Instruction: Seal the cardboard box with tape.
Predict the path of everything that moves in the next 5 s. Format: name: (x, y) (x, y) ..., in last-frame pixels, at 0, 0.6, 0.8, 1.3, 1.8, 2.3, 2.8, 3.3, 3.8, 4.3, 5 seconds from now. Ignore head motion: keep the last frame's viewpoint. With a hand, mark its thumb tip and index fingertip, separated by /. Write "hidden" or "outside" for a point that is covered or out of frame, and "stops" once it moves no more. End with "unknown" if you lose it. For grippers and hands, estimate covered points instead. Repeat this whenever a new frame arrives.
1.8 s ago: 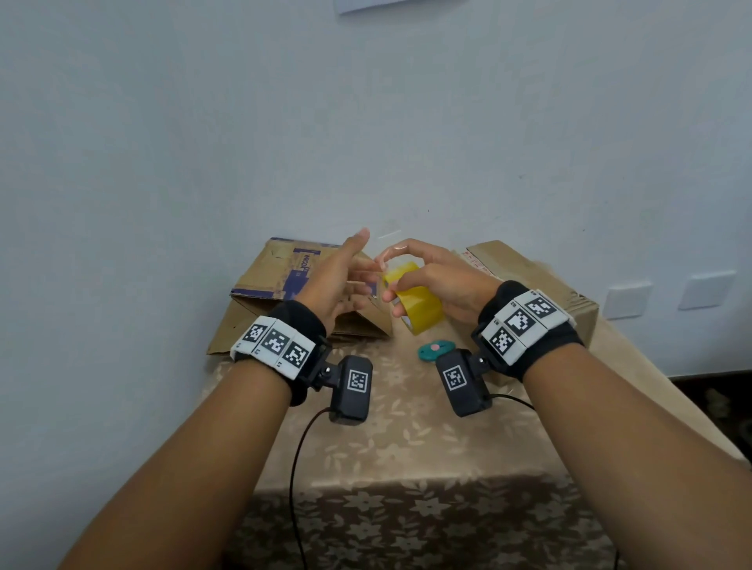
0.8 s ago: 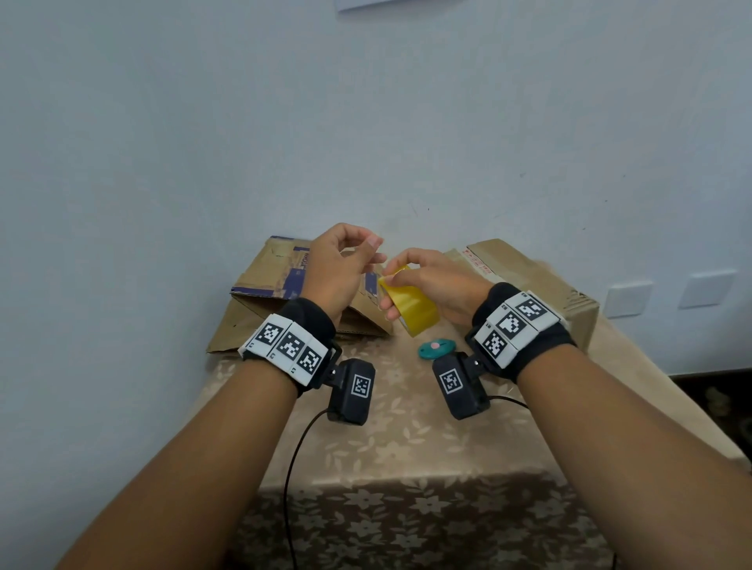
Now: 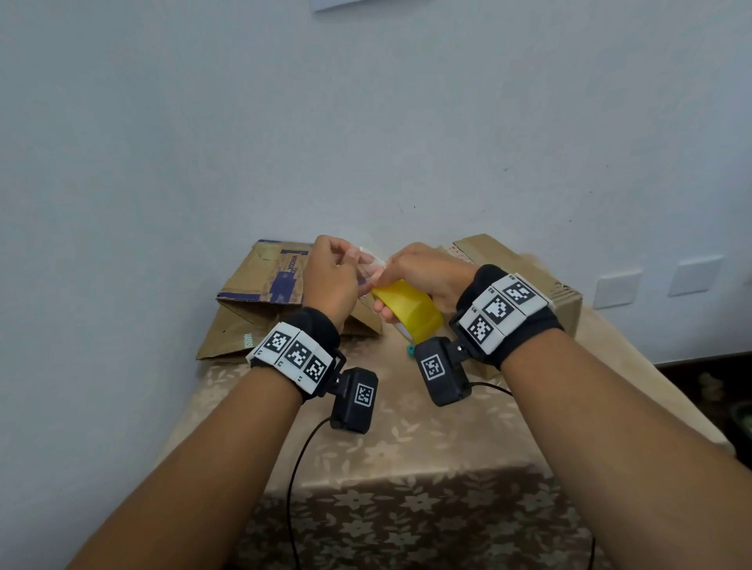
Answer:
yellow tape roll: (409, 310) (414, 309) (408, 315) (389, 286) (386, 292) (389, 291) (390, 290) (397, 292) (385, 286) (400, 309) (409, 305)
strip of clear tape: hidden hidden hidden (341, 208) (348, 209) (351, 220) (355, 223) (363, 221) (330, 225) (344, 218) (397, 212)
left hand: (349, 248)/(352, 249) (352, 238)/(355, 241) (342, 240)/(346, 240) (369, 251)/(335, 203) (358, 258)/(339, 202) (368, 255)/(340, 212) (370, 267)/(344, 219) (377, 271)/(350, 221) (359, 267)/(319, 219) (355, 240)/(334, 214) (404, 239)/(387, 204)
right hand: (375, 287)/(373, 294) (379, 285)/(376, 294) (374, 292)/(372, 297) (371, 280)/(369, 254) (366, 295)/(368, 266) (368, 295)/(370, 265) (369, 296)/(375, 249) (364, 296)/(395, 246) (367, 298)/(386, 232) (381, 310)/(410, 265) (433, 239)/(453, 224)

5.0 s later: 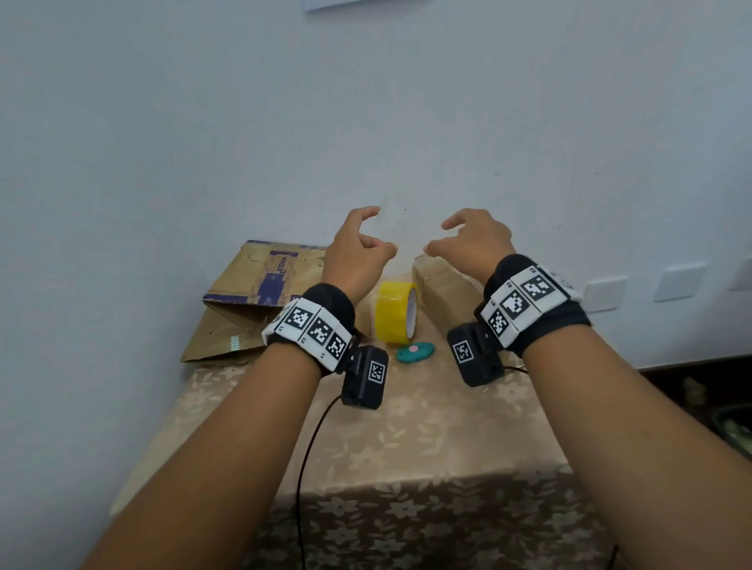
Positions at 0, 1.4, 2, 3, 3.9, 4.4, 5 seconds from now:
cardboard box with red-and-white tape: (476, 300) (462, 239) (460, 243) (483, 244) (481, 245) (472, 248) (465, 247)
strip of clear tape: (387, 215) (405, 156) (452, 181) (451, 190) (446, 188) (442, 188) (441, 194)
left hand: (393, 243)/(377, 207) (405, 170)/(392, 147) (439, 176)/(435, 173) (451, 186)/(449, 185) (450, 195)/(443, 185) (448, 187)/(436, 183) (438, 182)/(428, 184)
right hand: (422, 243)/(443, 228) (419, 220)/(488, 154) (411, 226)/(454, 172) (455, 203)/(462, 162) (450, 206)/(455, 180) (443, 206)/(450, 204) (457, 177)/(443, 190)

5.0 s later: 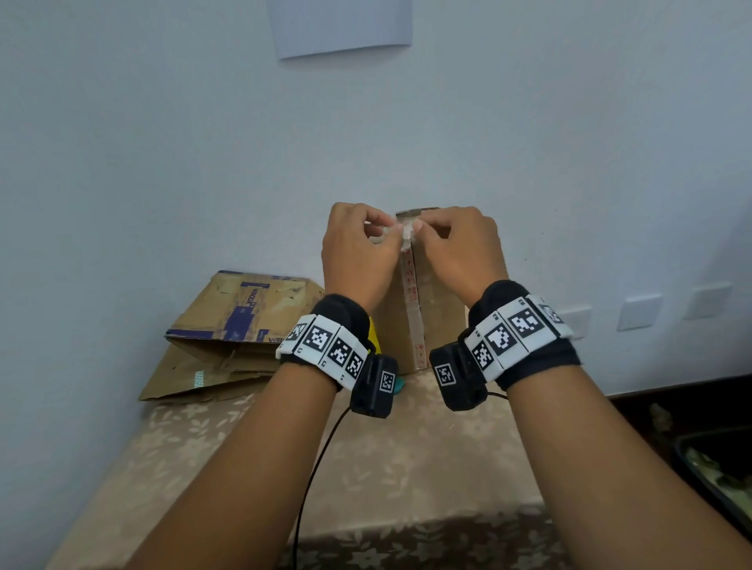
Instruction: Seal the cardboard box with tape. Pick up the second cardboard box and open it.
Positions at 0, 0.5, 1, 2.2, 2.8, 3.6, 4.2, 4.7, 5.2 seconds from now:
cardboard box with red-and-white tape: (416, 294) (418, 292) (419, 292) (438, 286) (438, 300) (436, 300) (439, 308) (431, 305) (443, 288)
left hand: (402, 222)/(392, 223) (406, 231)/(410, 228) (415, 240)/(420, 221) (428, 270)/(394, 259) (406, 291)/(401, 282) (417, 289)/(422, 302) (414, 291)/(421, 301) (406, 294)/(398, 293) (407, 296)/(404, 245)
right hand: (420, 218)/(407, 229) (424, 222)/(436, 198) (441, 221)/(416, 225) (430, 248)/(448, 254) (451, 273)/(472, 257) (461, 276)/(485, 246) (453, 303)/(539, 249) (453, 263)/(491, 260) (511, 268)/(503, 273)

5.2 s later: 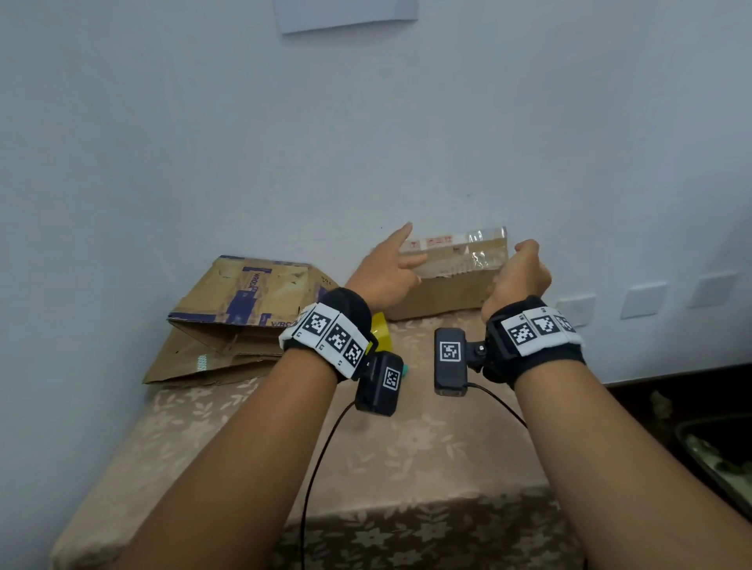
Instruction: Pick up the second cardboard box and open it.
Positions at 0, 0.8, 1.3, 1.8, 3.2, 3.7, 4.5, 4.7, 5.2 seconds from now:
cardboard box with purple tape: (251, 303) (251, 303) (251, 312) (244, 309) (222, 356) (225, 356) (245, 368) (243, 370) (237, 362)
left hand: (411, 281)/(408, 229) (298, 255)/(304, 243) (199, 277)/(193, 255) (189, 321)/(173, 299) (93, 294)/(192, 290) (123, 291)/(158, 283) (172, 294)/(198, 306) (195, 310)/(206, 300) (194, 299)/(200, 292)
right hand: (517, 253)/(509, 258) (404, 239)/(389, 237) (319, 245)/(312, 241) (260, 285)/(291, 292) (246, 299)/(307, 251) (276, 268)/(305, 256) (293, 274)/(282, 270) (297, 269)/(284, 284) (298, 270)/(280, 270)

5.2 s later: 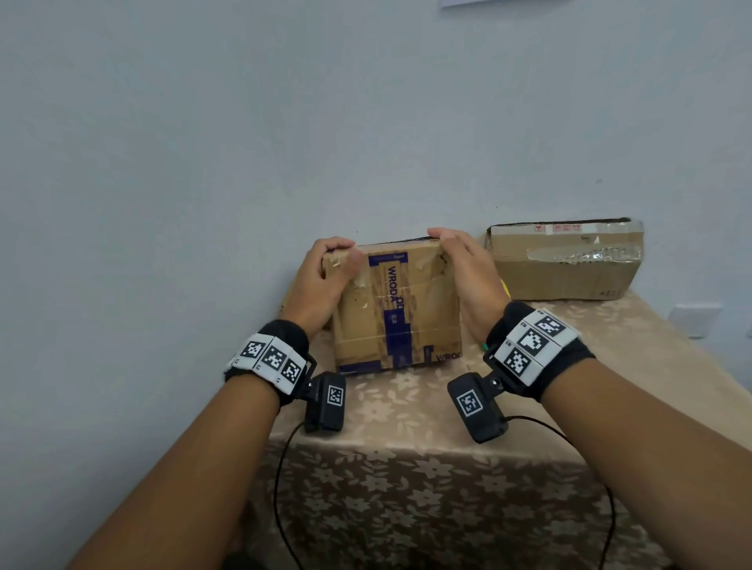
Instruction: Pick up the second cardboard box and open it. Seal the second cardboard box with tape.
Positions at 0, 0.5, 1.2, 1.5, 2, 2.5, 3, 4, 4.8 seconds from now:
yellow tape roll: (504, 290) (504, 290) (504, 290) (504, 290) (504, 290) (504, 290) (504, 290) (504, 290) (564, 267)
cardboard box with purple tape: (394, 306) (371, 279) (392, 286) (391, 300) (401, 291) (415, 307) (408, 306) (410, 318) (422, 317)
left hand: (364, 245)/(356, 243) (316, 240)/(334, 253) (328, 290)/(336, 327) (335, 320)/(338, 346) (345, 234)/(365, 285) (367, 224)/(372, 262) (353, 214)/(377, 273) (391, 275)/(393, 274) (432, 319)/(427, 271)
right hand: (445, 233)/(426, 231) (427, 228)/(409, 231) (431, 219)/(438, 219) (422, 249)/(427, 214) (436, 222)/(451, 217) (445, 222)/(453, 235) (430, 226)/(457, 220) (512, 255)/(502, 244) (530, 253)/(520, 234)

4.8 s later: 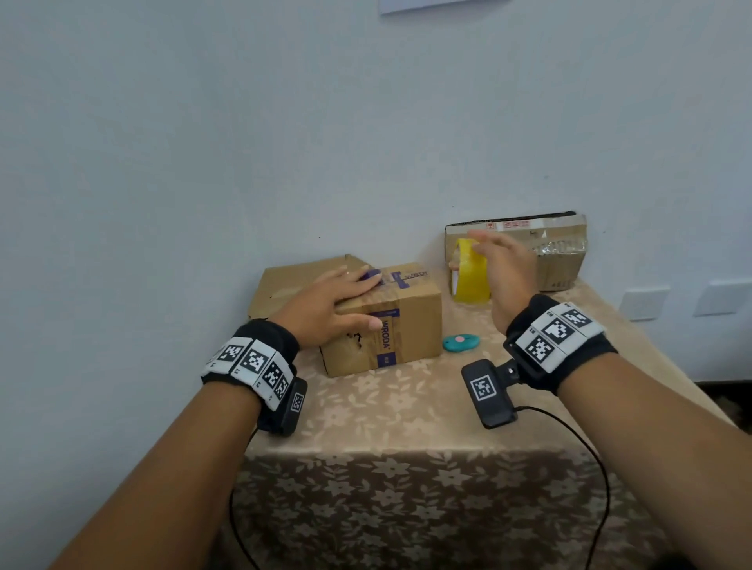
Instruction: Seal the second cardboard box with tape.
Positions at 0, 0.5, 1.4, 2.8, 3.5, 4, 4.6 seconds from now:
yellow tape roll: (471, 270) (459, 256) (466, 236) (492, 269) (514, 292) (503, 302) (495, 300)
left hand: (384, 322)/(380, 274) (382, 323)/(382, 277) (443, 250)/(433, 224) (455, 256)/(457, 214) (463, 248)/(463, 217) (440, 232)/(431, 213) (435, 240)/(425, 272)
right hand: (477, 251)/(465, 233) (472, 229)/(465, 206) (447, 263)/(483, 185) (474, 295)/(478, 227) (487, 281)/(479, 259) (475, 275)/(464, 278) (473, 278)/(455, 276)

